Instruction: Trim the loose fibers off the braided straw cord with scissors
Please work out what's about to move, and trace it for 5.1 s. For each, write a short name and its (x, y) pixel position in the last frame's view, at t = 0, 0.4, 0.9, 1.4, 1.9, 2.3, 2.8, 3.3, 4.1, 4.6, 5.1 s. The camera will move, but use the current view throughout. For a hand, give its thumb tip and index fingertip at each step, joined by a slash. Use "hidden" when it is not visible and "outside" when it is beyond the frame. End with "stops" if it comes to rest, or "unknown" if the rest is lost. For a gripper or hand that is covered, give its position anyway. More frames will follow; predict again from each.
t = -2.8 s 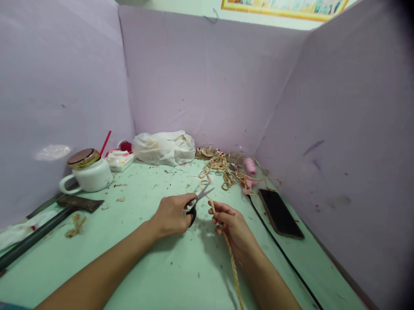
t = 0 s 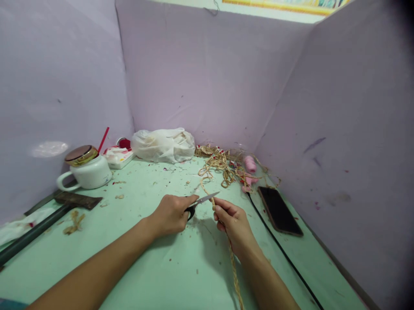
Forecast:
black-handled scissors: (197, 202) (199, 205) (194, 195) (182, 190) (184, 185) (187, 188) (191, 195) (197, 207) (197, 207) (189, 191) (191, 186)
braided straw cord: (229, 241) (228, 242) (227, 234) (198, 226) (196, 234) (200, 233) (216, 229) (224, 238) (226, 239) (197, 229) (210, 233)
left hand: (185, 212)/(200, 202) (187, 217)/(201, 199) (186, 207)/(197, 195) (189, 193)/(188, 190) (195, 195)/(189, 183) (198, 197)/(192, 187) (190, 208)/(195, 196) (187, 219)/(200, 200) (186, 214)/(198, 212) (194, 196)/(194, 190) (197, 196)/(195, 186)
right hand: (213, 205)/(208, 199) (213, 206)/(210, 200) (213, 206)/(208, 199) (198, 226)/(193, 223) (197, 219)/(191, 227) (193, 222)/(194, 225) (207, 210)/(205, 206) (211, 208)/(208, 204) (210, 211)/(208, 208) (197, 231)/(195, 230) (200, 215)/(200, 216)

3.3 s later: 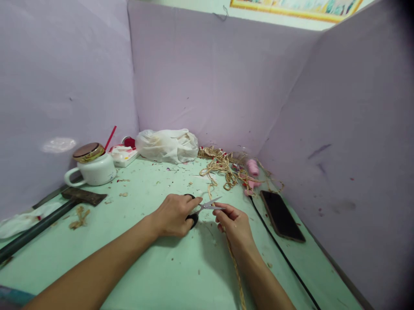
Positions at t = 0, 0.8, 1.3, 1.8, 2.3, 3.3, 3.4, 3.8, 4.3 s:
black-handled scissors: (201, 208) (201, 207) (193, 191) (195, 186) (200, 206) (194, 192) (193, 192) (196, 196) (200, 205)
braided straw cord: (227, 239) (229, 240) (200, 229) (213, 234) (228, 236) (228, 240) (228, 243) (227, 231) (231, 235)
left hand: (190, 219)/(203, 201) (189, 214)/(201, 213) (198, 197)/(198, 191) (201, 196)/(198, 187) (190, 218)/(203, 202) (189, 205)/(197, 197) (190, 204)/(196, 197) (189, 208)/(197, 205) (188, 215)/(202, 200)
right hand: (214, 210)/(212, 205) (214, 212)/(211, 210) (201, 231)/(198, 230) (204, 216)/(204, 217) (213, 210)/(214, 208) (212, 210)/(213, 205) (214, 207)/(217, 203) (216, 209)/(216, 212) (220, 204)/(217, 202)

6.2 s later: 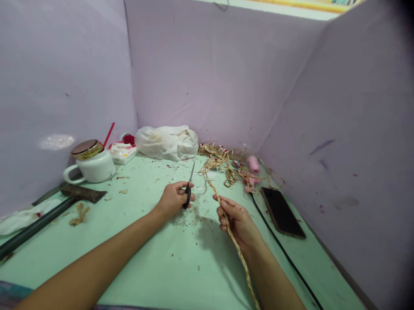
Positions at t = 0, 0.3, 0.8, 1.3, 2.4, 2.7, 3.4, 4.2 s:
black-handled scissors: (189, 185) (192, 192) (194, 186) (197, 188) (199, 203) (198, 203) (192, 188) (197, 201)
braided straw cord: (229, 229) (213, 233) (199, 235) (202, 233) (230, 239) (231, 239) (226, 232) (229, 239)
left hand: (196, 195)/(194, 187) (198, 193)/(198, 193) (201, 197)/(198, 186) (204, 200)/(201, 186) (187, 212)/(202, 196) (185, 212)/(202, 197) (185, 199)/(195, 191) (185, 210)/(200, 194)
right hand: (220, 201)/(215, 198) (205, 221)/(205, 219) (196, 244)/(202, 238) (200, 213)/(196, 217) (210, 212)/(206, 202) (211, 213)/(205, 206) (212, 214)/(209, 203) (213, 209)/(207, 204)

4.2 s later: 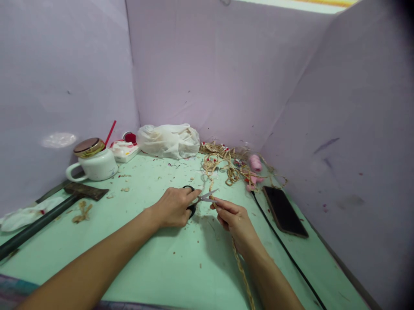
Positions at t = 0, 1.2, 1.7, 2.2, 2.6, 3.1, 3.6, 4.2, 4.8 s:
braided straw cord: (232, 238) (240, 240) (240, 241) (240, 241) (236, 236) (227, 226) (228, 230) (230, 233) (229, 234)
left hand: (187, 209)/(201, 192) (183, 205)/(201, 197) (183, 207)/(201, 203) (181, 207)/(199, 206) (185, 211)/(203, 197) (186, 211)/(201, 196) (183, 211)/(201, 204) (184, 210)/(202, 198) (183, 211)/(200, 200)
right hand: (215, 208)/(209, 202) (218, 213)/(212, 210) (219, 214)/(213, 209) (219, 212)/(213, 208) (218, 209)/(212, 204) (218, 211)/(212, 216) (218, 214)/(209, 216) (217, 211)/(208, 207) (216, 212)/(208, 215)

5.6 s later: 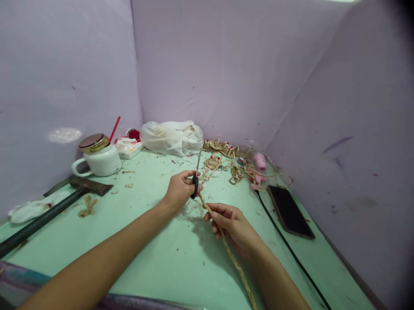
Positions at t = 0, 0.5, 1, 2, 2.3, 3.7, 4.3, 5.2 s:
black-handled scissors: (196, 176) (193, 175) (204, 186) (205, 201) (203, 201) (221, 207) (194, 178) (154, 172)
braided straw cord: (221, 232) (217, 233) (230, 229) (236, 230) (237, 230) (217, 232) (210, 233) (216, 229)
left hand: (208, 188)/(201, 176) (206, 186)/(197, 175) (194, 200)/(203, 187) (190, 208)/(207, 195) (186, 208)/(204, 202) (221, 221)/(219, 198) (202, 188)/(199, 177) (171, 174)/(170, 174)
right hand: (209, 213)/(202, 209) (208, 216)/(203, 214) (219, 205)/(216, 201) (217, 208)/(213, 203) (219, 210)/(216, 208) (218, 202)/(221, 209) (201, 221)/(205, 224) (207, 208)/(210, 214)

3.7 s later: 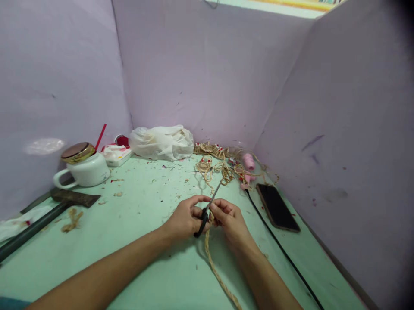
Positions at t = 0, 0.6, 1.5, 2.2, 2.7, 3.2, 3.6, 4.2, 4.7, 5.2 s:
black-handled scissors: (208, 209) (181, 183) (142, 179) (137, 185) (137, 185) (137, 185) (144, 176) (138, 188) (156, 180) (180, 200)
braided straw cord: (208, 234) (202, 236) (207, 232) (196, 221) (189, 221) (204, 224) (202, 207) (210, 210) (216, 214) (216, 216)
left hand: (211, 223)/(210, 201) (192, 192)/(189, 181) (162, 180)/(161, 180) (186, 163)/(188, 166) unknown
right hand: (208, 205)/(211, 211) (191, 225)/(196, 228) (197, 211)/(201, 217) (190, 218)/(191, 231) (185, 222)/(185, 233) (195, 207)/(194, 210) (198, 207)/(200, 210) (207, 202)/(210, 203) (212, 203)/(210, 202) (212, 202)/(210, 200)

